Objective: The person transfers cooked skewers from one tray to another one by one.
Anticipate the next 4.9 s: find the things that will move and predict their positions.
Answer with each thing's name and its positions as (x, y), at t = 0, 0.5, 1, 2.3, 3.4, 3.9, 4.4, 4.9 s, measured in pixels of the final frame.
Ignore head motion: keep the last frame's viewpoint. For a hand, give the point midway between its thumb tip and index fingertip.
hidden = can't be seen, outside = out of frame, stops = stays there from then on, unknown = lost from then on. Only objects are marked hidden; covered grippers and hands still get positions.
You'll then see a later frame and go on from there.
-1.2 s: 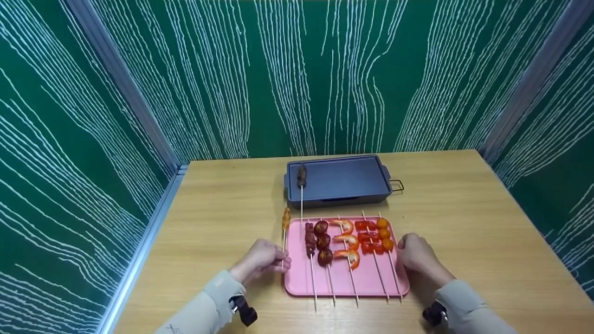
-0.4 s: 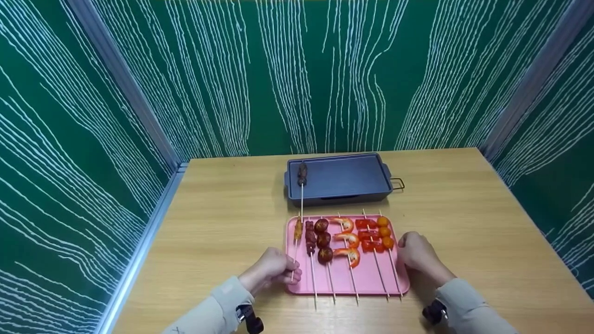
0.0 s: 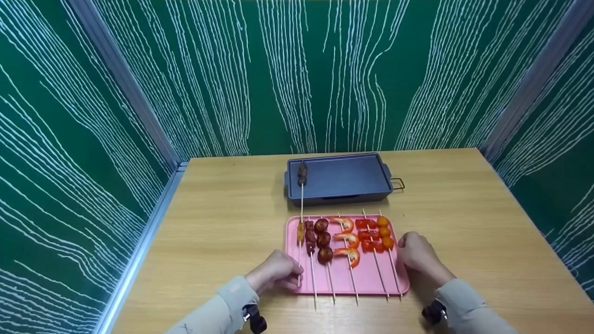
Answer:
left hand: (315, 272) (316, 277) (317, 279) (314, 212) (315, 206) (317, 203) (320, 200) (321, 196)

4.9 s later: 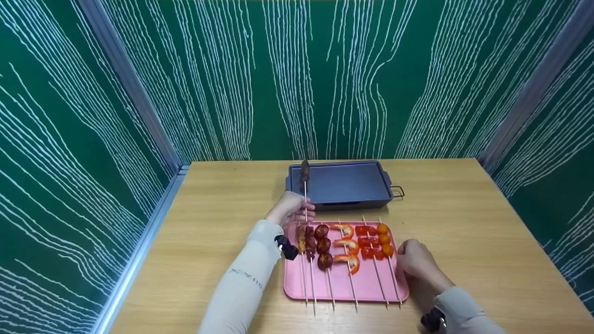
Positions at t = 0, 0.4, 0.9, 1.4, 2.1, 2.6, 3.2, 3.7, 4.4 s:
dark brown meat skewer: (305, 179) (303, 179) (304, 183) (307, 191) (300, 204) (291, 223) (287, 238) (291, 243) (294, 245)
left hand: (322, 201) (318, 202) (317, 211) (319, 222) (310, 240) (298, 258) (297, 274) (303, 274) (303, 282)

